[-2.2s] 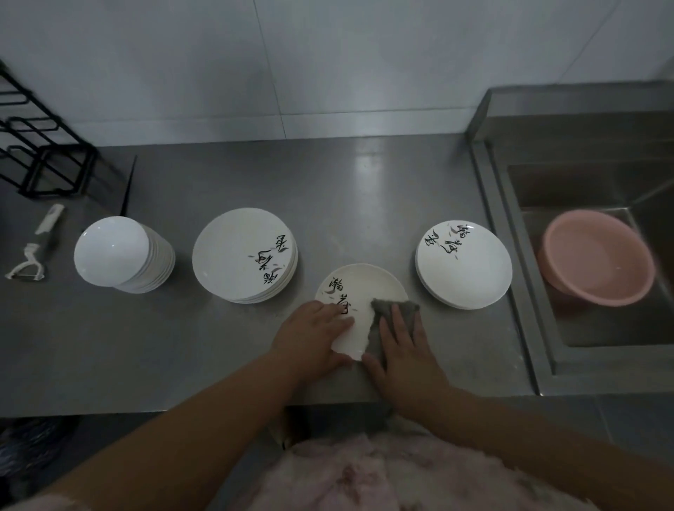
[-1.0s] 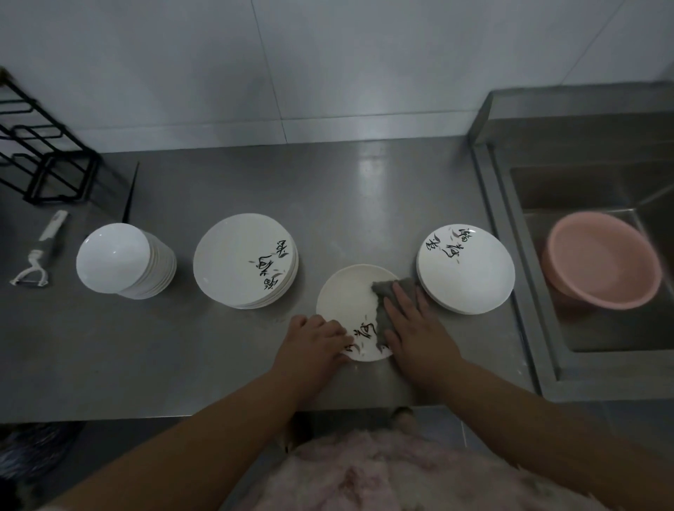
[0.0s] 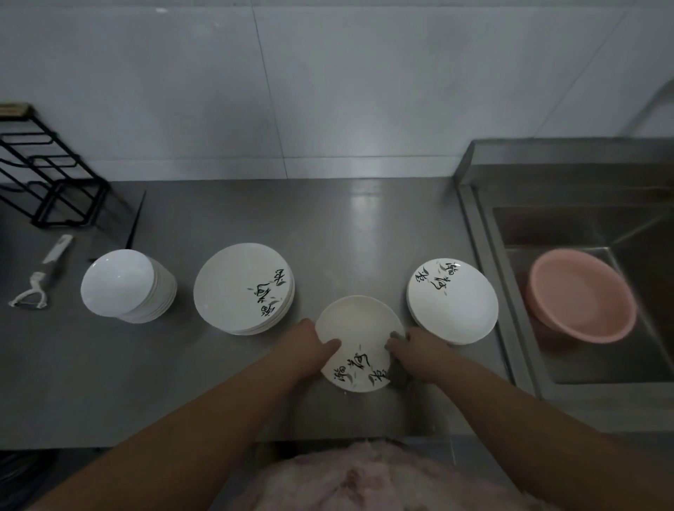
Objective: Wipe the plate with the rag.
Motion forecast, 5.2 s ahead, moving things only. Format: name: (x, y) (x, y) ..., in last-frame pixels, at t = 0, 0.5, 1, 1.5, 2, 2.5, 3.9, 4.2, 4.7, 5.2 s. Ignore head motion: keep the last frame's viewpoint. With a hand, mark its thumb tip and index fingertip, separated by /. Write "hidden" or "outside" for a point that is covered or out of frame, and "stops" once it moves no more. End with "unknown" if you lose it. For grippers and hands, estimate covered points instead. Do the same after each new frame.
gray rag: (397, 353) (410, 267) (446, 197) (347, 171) (352, 189) (412, 181) (424, 195) (426, 162) (422, 157) (422, 139)
white plate with black calligraphy: (360, 343) (368, 239) (344, 210) (358, 189) (354, 186) (366, 200) (364, 186) (383, 227) (360, 185) (371, 189)
left hand: (337, 340)/(315, 331) (310, 231)/(308, 235) (305, 221)/(305, 182) (323, 195)/(333, 151) (309, 192)/(322, 143) (325, 210)/(332, 150) (320, 199)/(314, 155) (318, 206)/(341, 182) (309, 197)/(315, 156) (310, 155)/(332, 135)
right hand: (390, 340)/(402, 348) (425, 236)/(420, 249) (447, 187)/(441, 178) (318, 232)/(351, 142) (346, 244)/(354, 160) (426, 184)/(435, 130) (407, 209)/(457, 146) (436, 183)/(418, 130) (432, 155)/(451, 107) (433, 141)/(422, 105)

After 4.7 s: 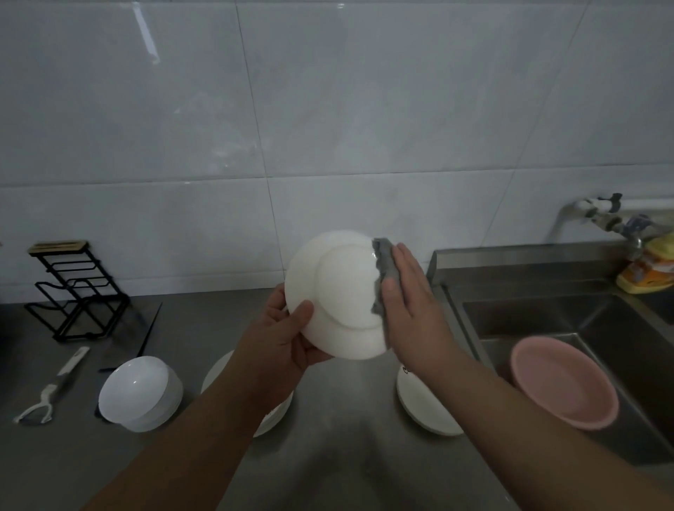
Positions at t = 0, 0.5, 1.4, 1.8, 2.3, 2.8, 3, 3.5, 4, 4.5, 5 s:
gray rag: (384, 275) (383, 264) (394, 268) (362, 297) (355, 297) (394, 412) (407, 437) (478, 385) (489, 389) (484, 386) (484, 382)
white plate with black calligraphy: (344, 295) (352, 297) (356, 284) (345, 285) (329, 295) (337, 373) (357, 395) (424, 395) (443, 395) (439, 392) (439, 389)
left hand: (310, 305)/(314, 277) (311, 279)/(325, 264) (328, 288)/(327, 263) (327, 301)/(321, 273) (308, 312)/(306, 283) (294, 355)/(298, 352) (316, 374)/(320, 373) (386, 381)/(397, 372) (416, 389)/(405, 368) (413, 385)/(399, 366) (409, 384)/(390, 361)
right hand: (389, 275)/(399, 243) (389, 266)/(381, 243) (400, 284)/(401, 248) (357, 318)/(374, 274) (356, 308)/(371, 266) (388, 364)/(387, 400) (415, 383)/(397, 424) (471, 400)/(468, 378) (478, 390)/(493, 404) (472, 383)/(492, 402) (475, 382)/(490, 389)

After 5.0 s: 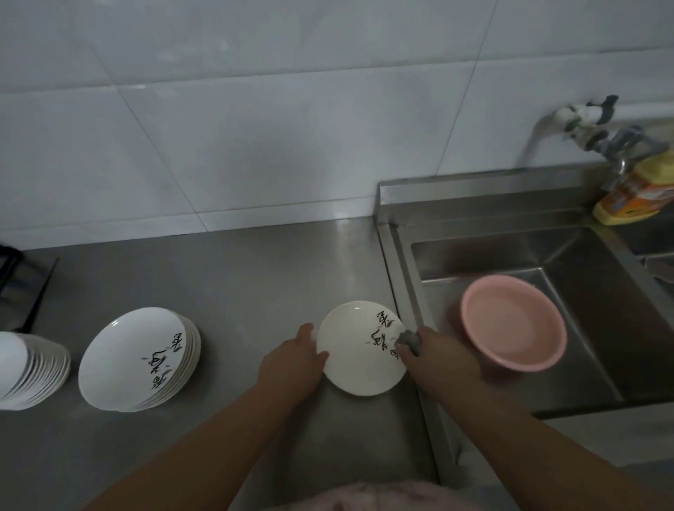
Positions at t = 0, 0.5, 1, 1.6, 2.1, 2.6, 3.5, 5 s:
gray rag: (410, 341) (285, 332) (190, 347) (184, 351) (275, 400) (303, 426) (241, 412) (281, 408)
white plate with black calligraphy: (133, 359) (133, 359) (137, 358) (138, 355) (226, 410) (257, 431) (258, 428) (263, 418)
left hand: (325, 347)/(309, 320) (182, 355)/(174, 335) (93, 376)/(82, 357) (88, 374)/(81, 356) (174, 418)/(165, 406) (213, 450)/(200, 438) (216, 458)/(214, 407) (220, 461)/(215, 407)
right hand: (399, 342)/(416, 348) (272, 336)/(293, 337) (166, 356)/(193, 330) (171, 356)/(186, 342) (263, 404)/(270, 395) (289, 432)/(303, 419) (204, 463)/(251, 393) (250, 449)/(290, 407)

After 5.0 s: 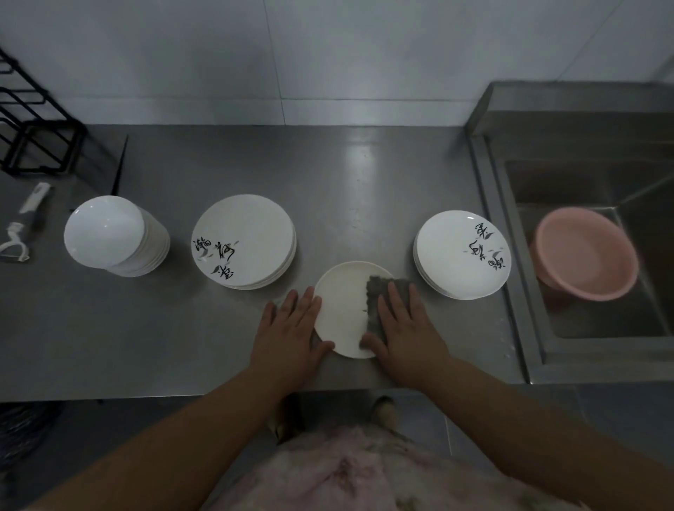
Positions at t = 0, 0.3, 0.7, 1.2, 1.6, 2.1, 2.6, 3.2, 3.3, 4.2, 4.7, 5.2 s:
gray rag: (384, 301) (388, 324) (387, 320) (385, 322) (389, 313) (382, 317) (386, 309) (384, 294) (387, 300) (406, 318) (398, 320) (418, 225)
white plate with black calligraphy: (361, 310) (360, 310) (359, 306) (357, 309) (361, 303) (355, 307) (360, 302) (361, 298) (360, 300) (358, 298) (360, 300) (379, 209)
left hand: (330, 339)/(316, 296) (339, 349)/(316, 312) (334, 354)/(324, 337) (350, 353)/(335, 328) (337, 347)/(331, 326) (355, 352)/(339, 327) (343, 346)/(335, 323) (339, 338)/(333, 313) (341, 340)/(333, 320) (349, 337)/(338, 311) (335, 303)/(313, 294) (323, 173)/(315, 209)
right hand: (365, 330)/(384, 303) (363, 356)/(382, 319) (357, 350)/(380, 320) (360, 349)/(379, 319) (377, 343)/(388, 319) (361, 345)/(379, 312) (366, 336)/(382, 303) (382, 315)/(389, 290) (375, 328)/(384, 310) (400, 312)/(412, 322) (397, 308)/(406, 315) (453, 188)/(431, 210)

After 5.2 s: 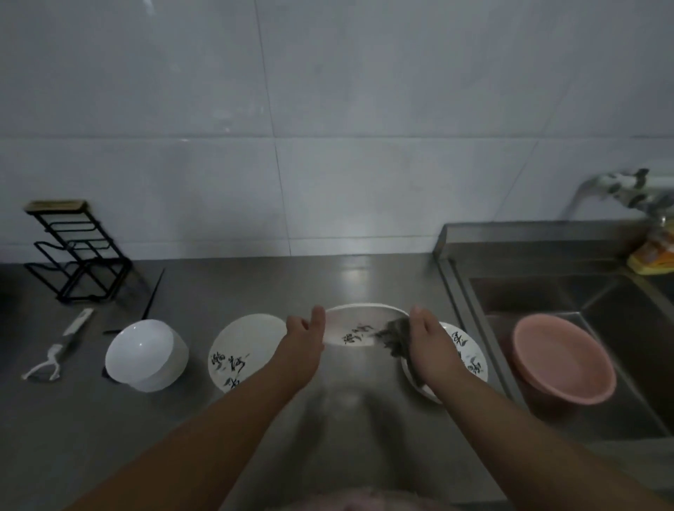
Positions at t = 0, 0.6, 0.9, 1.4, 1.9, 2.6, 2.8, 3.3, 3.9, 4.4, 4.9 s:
gray rag: (396, 336) (411, 273) (385, 250) (386, 246) (368, 246) (405, 261) (407, 263) (403, 262) (408, 251) (407, 238) (411, 249)
white plate with black calligraphy: (364, 325) (340, 276) (361, 283) (368, 278) (373, 297) (366, 262) (371, 282) (365, 274) (374, 278) (367, 255) (373, 264)
left hand: (322, 301)/(316, 325) (314, 279)/(314, 256) (338, 281)/(341, 250) (349, 275)/(350, 248) (340, 287)/(349, 254) (333, 274)/(333, 241) (336, 264)/(350, 245) (326, 269)/(332, 243) (342, 264)/(346, 242) (337, 261)/(336, 229) (344, 270)/(343, 240)
right hand: (417, 307)/(405, 323) (415, 266)/(421, 245) (365, 278)/(392, 224) (362, 277)/(387, 220) (375, 245)/(374, 204) (405, 264)/(425, 219) (416, 266)/(413, 227) (405, 264)/(420, 224) (412, 247)/(406, 214) (415, 235)/(424, 204) (422, 252)/(430, 220)

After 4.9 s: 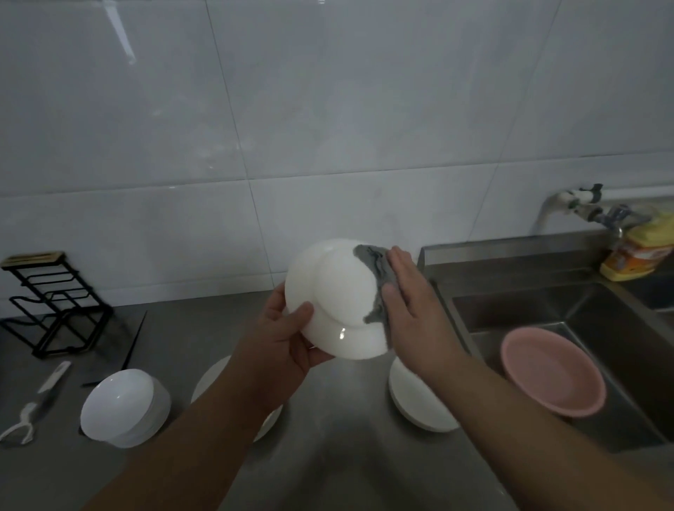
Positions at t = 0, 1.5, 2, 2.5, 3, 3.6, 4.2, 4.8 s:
gray rag: (379, 280) (432, 435) (490, 394) (485, 390) (475, 380) (471, 379) (331, 381) (282, 395)
white plate with black calligraphy: (343, 298) (380, 396) (437, 388) (437, 391) (433, 383) stops
left hand: (312, 309)/(313, 277) (345, 378)/(346, 374) (397, 377)/(417, 382) (406, 391)/(396, 370) (404, 384)/(386, 361) (398, 379)/(379, 360) (229, 403)/(218, 390) (203, 412)/(197, 403)
right hand: (389, 284)/(395, 251) (438, 388)/(425, 431) (478, 392)/(479, 386) (480, 402)/(476, 384) (471, 386)/(467, 367) (462, 380)/(466, 359) (317, 382)/(329, 361) (269, 405)/(284, 377)

